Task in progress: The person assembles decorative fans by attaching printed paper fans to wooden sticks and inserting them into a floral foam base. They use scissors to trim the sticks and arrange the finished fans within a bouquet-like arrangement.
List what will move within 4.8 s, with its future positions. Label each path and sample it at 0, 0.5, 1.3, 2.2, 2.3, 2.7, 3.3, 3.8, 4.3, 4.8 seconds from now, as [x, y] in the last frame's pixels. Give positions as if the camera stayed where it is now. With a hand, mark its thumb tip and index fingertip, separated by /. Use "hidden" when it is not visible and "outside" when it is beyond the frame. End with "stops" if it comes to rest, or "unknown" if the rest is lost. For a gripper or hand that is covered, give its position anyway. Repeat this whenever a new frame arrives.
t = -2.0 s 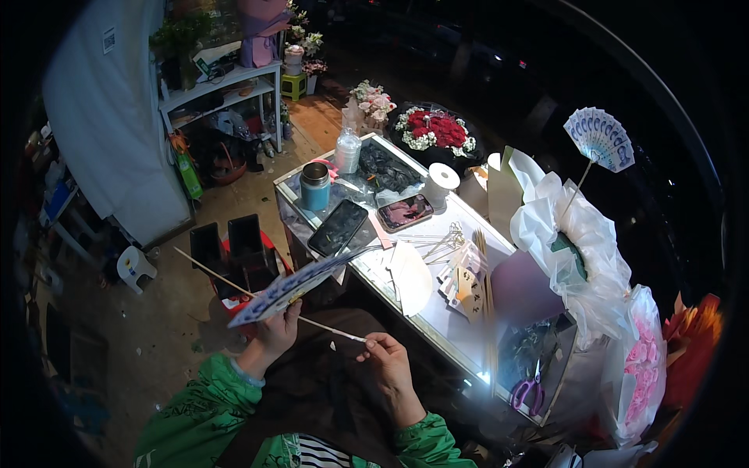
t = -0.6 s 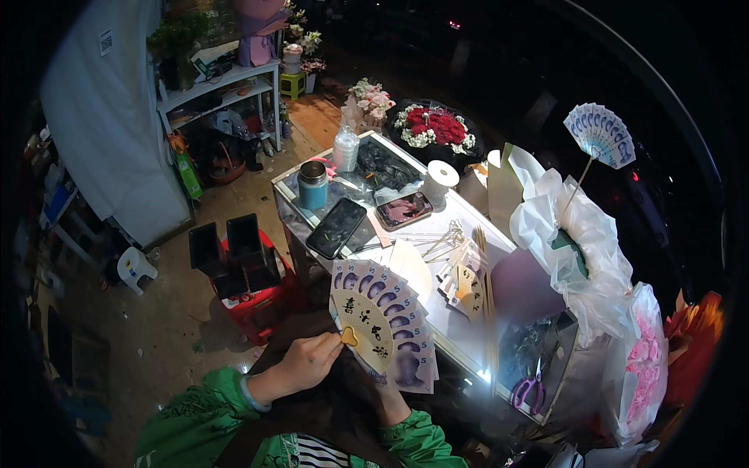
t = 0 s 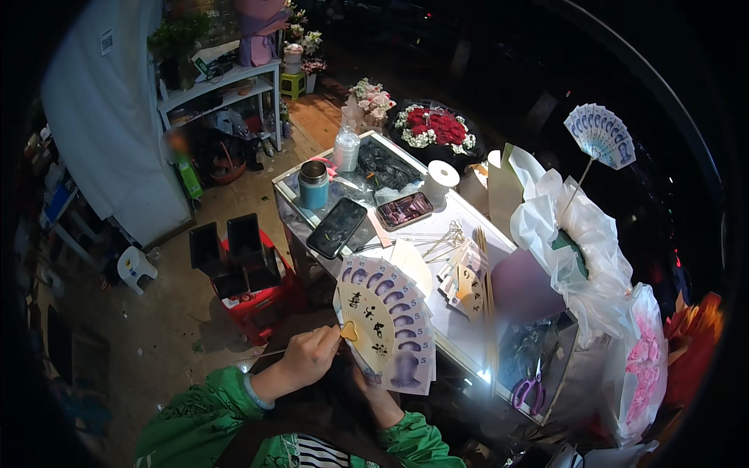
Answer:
purple banknote fan with calligraphy card and gold heart clip: [384, 322] [386, 328] [382, 301] [369, 287] [357, 281] [346, 284] [346, 290] [345, 286] [351, 291] [372, 300]
left hand: [337, 341]/[338, 329] [338, 344]/[339, 334] [348, 332]/[352, 335] [337, 320]/[339, 320] [324, 310]/[326, 317] [313, 311]/[318, 315] [319, 320]/[324, 325] [320, 319]/[326, 325] [326, 326]/[331, 333] [343, 336]/[347, 329]
right hand: [344, 352]/[350, 331] [348, 342]/[354, 322] [367, 330]/[360, 327] [372, 349]/[370, 342] [405, 368]/[403, 363] [479, 392]/[481, 390] [480, 381]/[481, 377] [461, 398]/[462, 399] [434, 400]/[436, 398] [349, 346]/[347, 340]

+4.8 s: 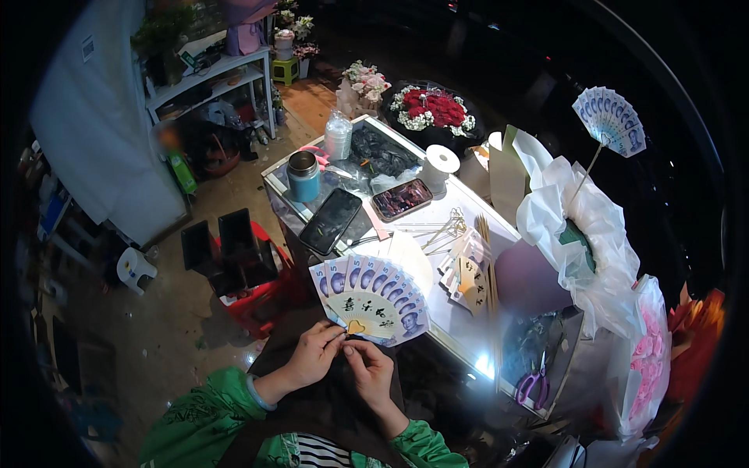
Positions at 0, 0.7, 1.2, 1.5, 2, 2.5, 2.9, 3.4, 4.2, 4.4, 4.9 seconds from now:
purple banknote fan with calligraphy card and gold heart clip: [370, 298] [382, 314] [377, 310] [385, 308] [404, 298] [428, 283] [397, 252] [419, 285] [419, 281] [418, 279] [441, 298]
left hand: [341, 337]/[345, 330] [348, 344]/[358, 334] [345, 344]/[351, 343] [351, 337]/[352, 321] [355, 339]/[357, 338] [363, 323]/[359, 325] [354, 315]/[352, 322] [350, 331]/[353, 331] [339, 339]/[340, 336] [340, 340]/[343, 340] [340, 341]/[343, 342]
right hand: [347, 348]/[345, 341] [352, 343]/[353, 346] [348, 347]/[342, 345] [352, 346]/[348, 339] [368, 333]/[364, 324] [374, 314]/[373, 307] [362, 310]/[362, 309] [359, 325]/[357, 325] [346, 334]/[345, 328] [349, 336]/[347, 330] [353, 337]/[349, 329]

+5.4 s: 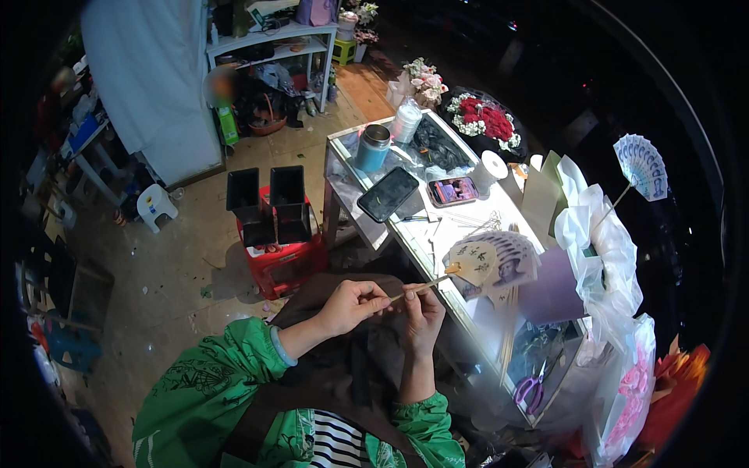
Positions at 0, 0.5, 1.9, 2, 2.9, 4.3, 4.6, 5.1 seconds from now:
purple banknote fan with calligraphy card and gold heart clip: [489, 262] [485, 245] [467, 195] [467, 197] [512, 232] [532, 233] stops
thin wooden stick: [392, 300] [389, 293] [390, 262] [389, 263] [417, 292] [436, 306] [431, 305] [425, 305]
left hand: [387, 302]/[387, 303] [382, 298]/[388, 303] [383, 269]/[386, 272] [384, 269]/[386, 268] [406, 295]/[410, 296] [409, 310]/[397, 310] [408, 312]/[398, 318] [409, 310]/[402, 315]
right hand: [408, 291]/[406, 292] [425, 304]/[422, 297] [410, 318]/[411, 316] [410, 320]/[410, 317] [409, 302]/[405, 312] [417, 312]/[414, 303] stops

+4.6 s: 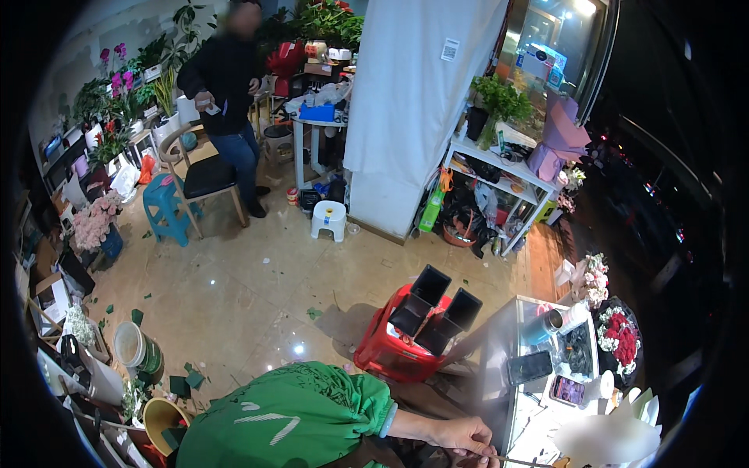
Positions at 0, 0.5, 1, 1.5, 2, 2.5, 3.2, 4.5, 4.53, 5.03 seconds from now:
purple banknote fan with calligraphy card and gold heart clip: [603, 441] [601, 441] [578, 413] [601, 399] [635, 429] [628, 461] [660, 394] [623, 350] [622, 353] [607, 373]
thin wooden stick: [503, 459] [499, 456] [497, 436] [504, 444] outside outside [578, 461] [577, 458] [575, 459] [563, 460]
left hand: [489, 454]/[476, 453] [488, 453]/[478, 454] [496, 447]/[503, 440] [533, 440]/[530, 448] [572, 464]/[569, 467] outside [584, 462]/[587, 460] [588, 443]/[590, 438] [585, 446]/[587, 442] [566, 460]/[567, 459]
right hand: [485, 456]/[489, 447] [492, 456]/[490, 450] [472, 438]/[472, 436] [490, 448]/[490, 447] outside outside unknown

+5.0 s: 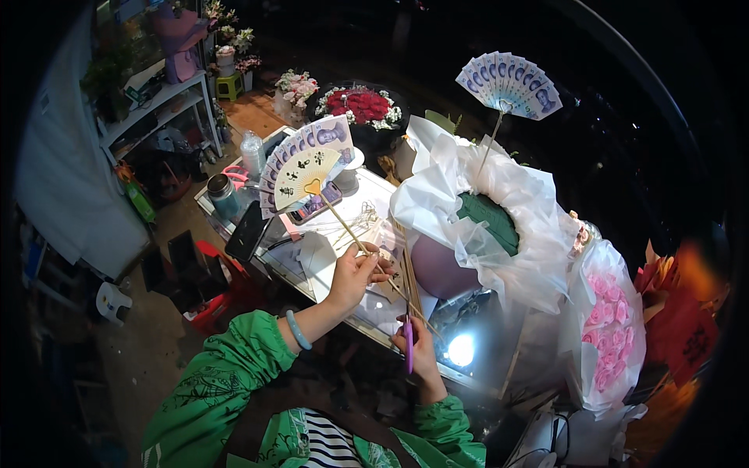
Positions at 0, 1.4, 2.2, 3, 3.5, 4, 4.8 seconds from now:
purple banknote fan with calligraphy card and gold heart clip: [304, 164] [269, 201] [260, 181] [621, 107] [612, 152] [604, 172] [593, 177]
thin wooden stick: [372, 257] [334, 280] [309, 258] [562, 175] [547, 193] [544, 202] [537, 206]
purple-handled scissors: [408, 335] [394, 352] [431, 359] [465, 338] stops
left hand: [374, 256]/[376, 251] [350, 290]/[353, 284] [324, 272]/[328, 271] [551, 185]/[546, 182] [536, 201]/[534, 198] [526, 209]/[526, 207] [512, 217]/[514, 214]
right hand: [392, 338]/[399, 321] [378, 357]/[376, 337] [412, 361]/[425, 339] [459, 339]/[480, 323] stops

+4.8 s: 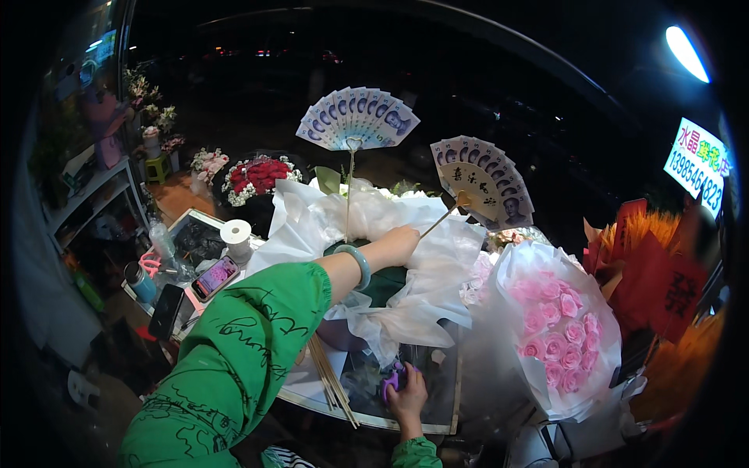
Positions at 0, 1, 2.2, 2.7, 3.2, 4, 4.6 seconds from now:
thin wooden stick: [426, 233] [383, 234] stops
cream fan-shaped calligraphy card: [289, 339] [289, 339] [243, 315] [245, 324] [242, 332] [250, 331] [280, 315]
cream fan-shaped calligraphy card: hidden hidden hidden hidden hidden [251, 367] [249, 341]
left hand: [406, 251]/[408, 247] [256, 370]/[258, 360] [238, 326]/[253, 329] [245, 344]/[252, 324] [235, 349]/[244, 306] [223, 319]/[252, 312] [244, 319]/[250, 314]
right hand: [390, 384]/[408, 364] [316, 363]/[324, 350] [270, 345]/[277, 312] [258, 359]/[273, 318] [259, 369]/[266, 340] [264, 360]/[279, 335] [320, 336]/[312, 321]

